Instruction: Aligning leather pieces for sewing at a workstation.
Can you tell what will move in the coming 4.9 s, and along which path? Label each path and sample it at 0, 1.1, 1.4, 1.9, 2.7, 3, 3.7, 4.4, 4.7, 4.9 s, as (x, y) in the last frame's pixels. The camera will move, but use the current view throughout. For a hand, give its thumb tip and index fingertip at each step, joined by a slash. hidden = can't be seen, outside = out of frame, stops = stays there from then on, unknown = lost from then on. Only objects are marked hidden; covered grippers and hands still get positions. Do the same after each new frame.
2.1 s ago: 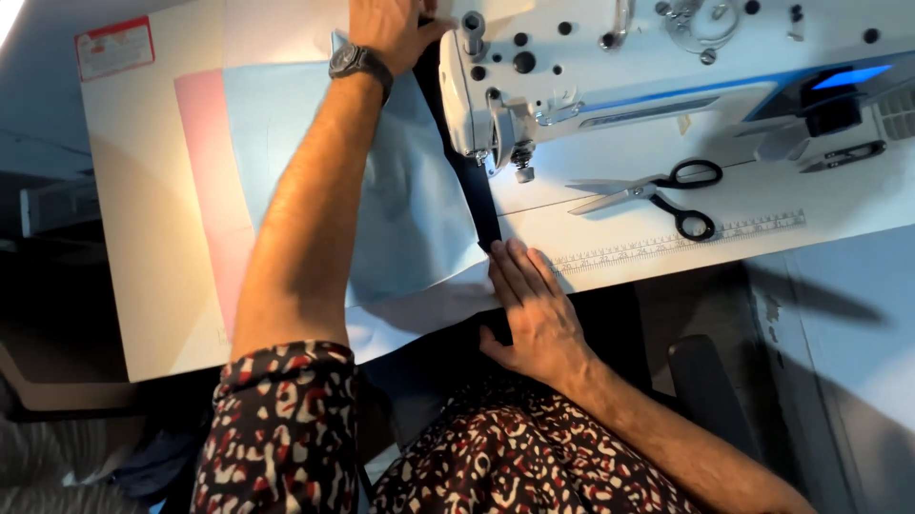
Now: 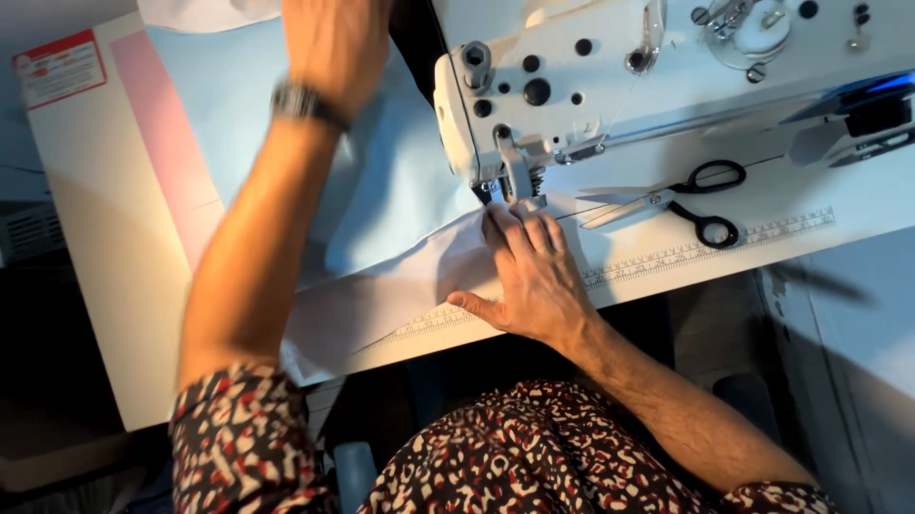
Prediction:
light blue, white and pink leather bag piece: (350, 164) (316, 207) (312, 202) (310, 200) (320, 193) (318, 194) (316, 187) (313, 184) (300, 191) (299, 186)
right hand: (451, 301)/(492, 219) (530, 213)/(492, 195) (516, 108)/(506, 101) (523, 219)/(506, 203) (519, 258)/(498, 230) (520, 256)/(499, 228) (522, 257)/(497, 225) (500, 110)/(505, 106) (468, 103)/(474, 97) (471, 102)/(476, 96)

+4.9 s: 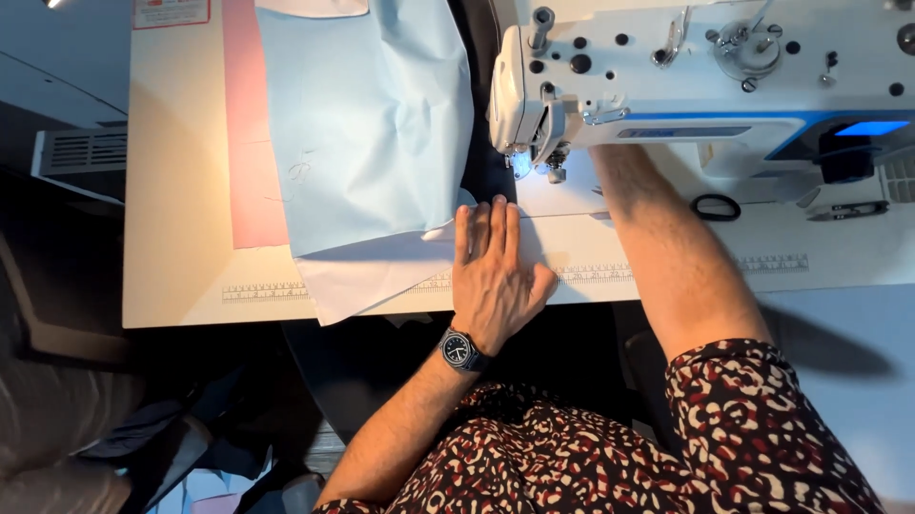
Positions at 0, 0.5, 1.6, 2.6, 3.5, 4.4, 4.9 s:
left hand: (541, 268)/(504, 204) (541, 272)/(507, 200) (537, 251)/(517, 185) (525, 232)/(509, 172) (532, 226)/(504, 168) stops
right hand: (530, 112)/(535, 109) (555, 160)/(560, 155) (580, 203)/(584, 196) (547, 137)/(553, 127) (788, 231)/(789, 214) (772, 217)/(766, 222) (761, 220)/(790, 198)

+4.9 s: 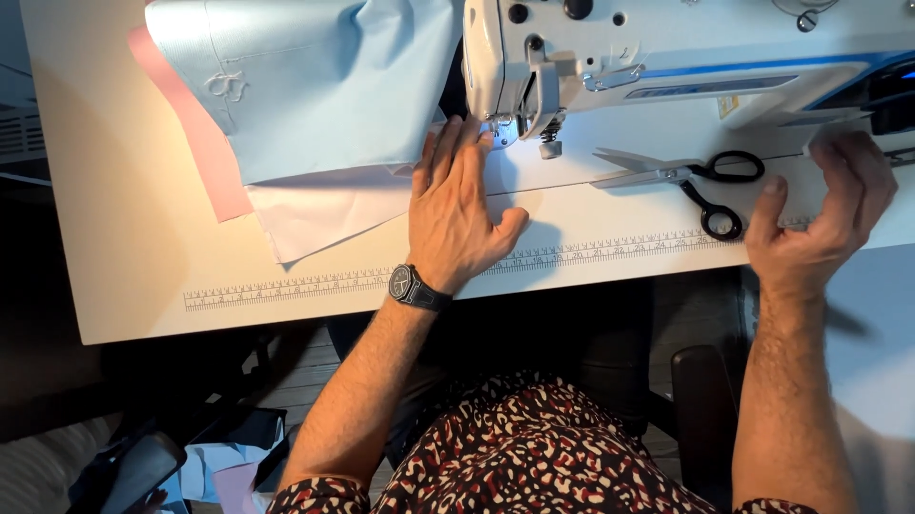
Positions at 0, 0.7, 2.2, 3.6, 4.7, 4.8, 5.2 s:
light blue, white and pink leather bag piece: (326, 97) (323, 103) (326, 92) (314, 101) (351, 245) (349, 262) (350, 273)
left hand: (516, 206)/(482, 131) (519, 198)/(479, 129) (517, 197)/(480, 128) (264, 267)/(231, 220) (461, 451)/(468, 428) (429, 420)/(437, 382) (335, 402)/(348, 387)
right hand: (778, 176)/(814, 148) (768, 183)/(818, 151) (788, 173)/(780, 181) (432, 320)/(423, 264) (535, 301)/(527, 297) (538, 309)/(517, 313) (535, 327)/(522, 348)

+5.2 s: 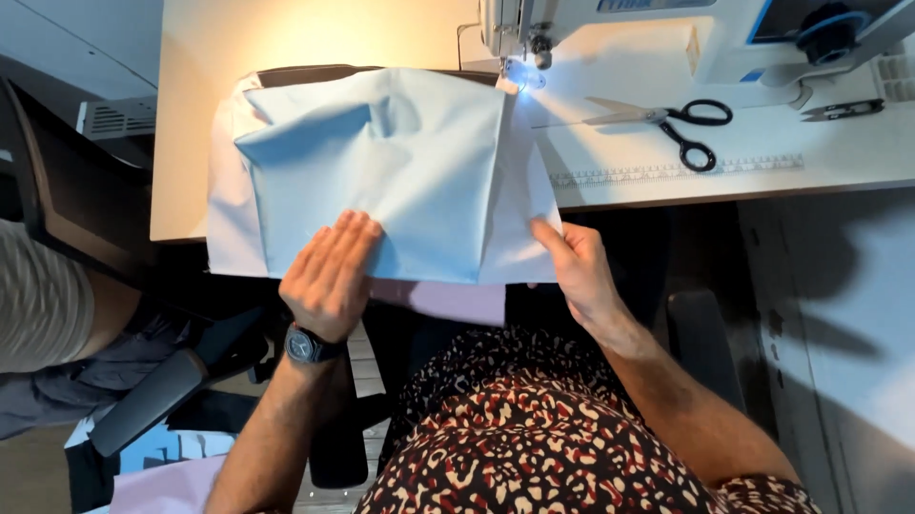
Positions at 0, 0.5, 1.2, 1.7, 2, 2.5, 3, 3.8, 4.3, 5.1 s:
light blue, white and pink leather bag piece: (379, 178) (358, 172) (361, 161) (361, 169) (366, 174) (360, 182) (370, 194) stops
left hand: (356, 246)/(369, 221) (365, 258)/(378, 237) (393, 231)/(429, 207) (429, 269)/(464, 237) (407, 258)/(413, 228) (463, 290)/(469, 270) (469, 120)/(503, 117) (487, 134)/(477, 110) (468, 165)/(500, 85) (476, 118)/(497, 93)
right hand: (534, 228)/(523, 253) (503, 242)/(488, 253) (472, 244)/(480, 230) (488, 248)/(482, 239) (493, 250)/(486, 241) (488, 241)/(476, 240) (490, 248)/(481, 250) (489, 260)/(483, 245) (488, 231)/(481, 231) (542, 162)/(543, 156)

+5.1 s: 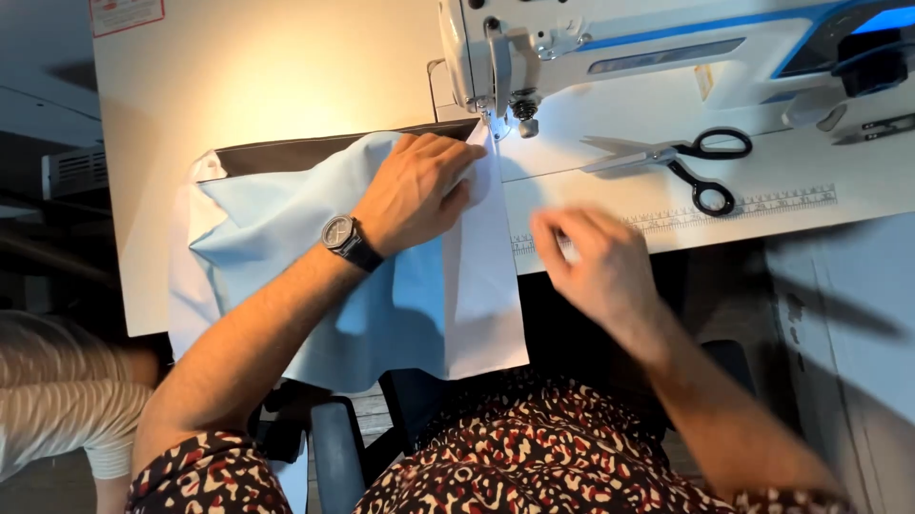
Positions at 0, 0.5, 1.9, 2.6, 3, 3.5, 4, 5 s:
light blue, white and pink leather bag piece: (357, 264) (343, 245) (344, 251) (323, 239) (318, 242) (321, 244) (327, 250) (356, 257)
left hand: (456, 186)/(478, 156) (448, 194)/(478, 161) (432, 136)/(432, 133) (453, 137)/(442, 132) (436, 132)/(434, 124) (447, 170)/(448, 162) (449, 226)/(468, 157) (450, 248)/(487, 159)
right hand: (536, 231)/(536, 221) (501, 159)/(488, 128) (506, 193)/(506, 173) (486, 180)/(487, 126) (481, 180)/(491, 130) (482, 182)/(495, 130) (513, 280)/(528, 297) (494, 328)/(494, 328)

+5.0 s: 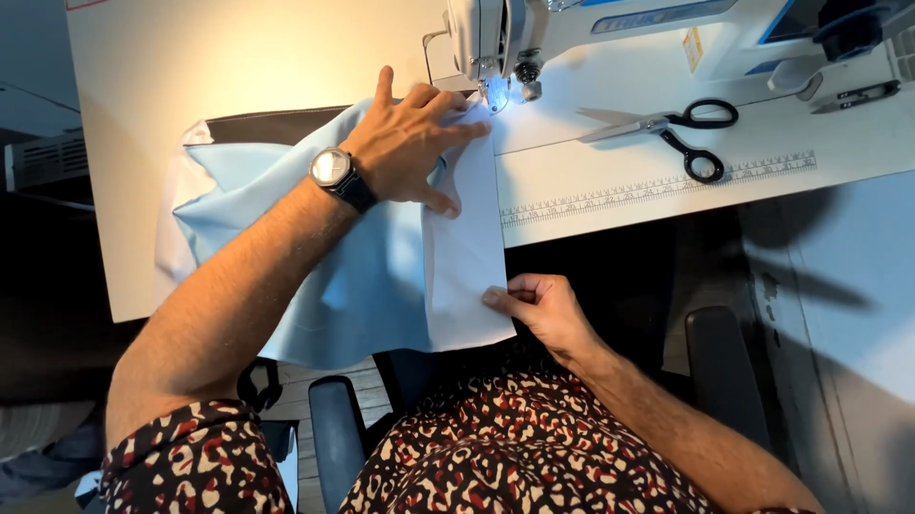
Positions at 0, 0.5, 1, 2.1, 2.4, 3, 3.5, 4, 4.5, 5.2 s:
right hand: (489, 300)/(489, 302) (499, 295)/(498, 300) (500, 294)/(501, 301) (497, 295)/(499, 306) (498, 295)/(502, 306) (713, 136)/(751, 124) (728, 134)/(779, 91) (741, 128)/(755, 113) (738, 133)/(774, 91) (750, 133)/(756, 121)

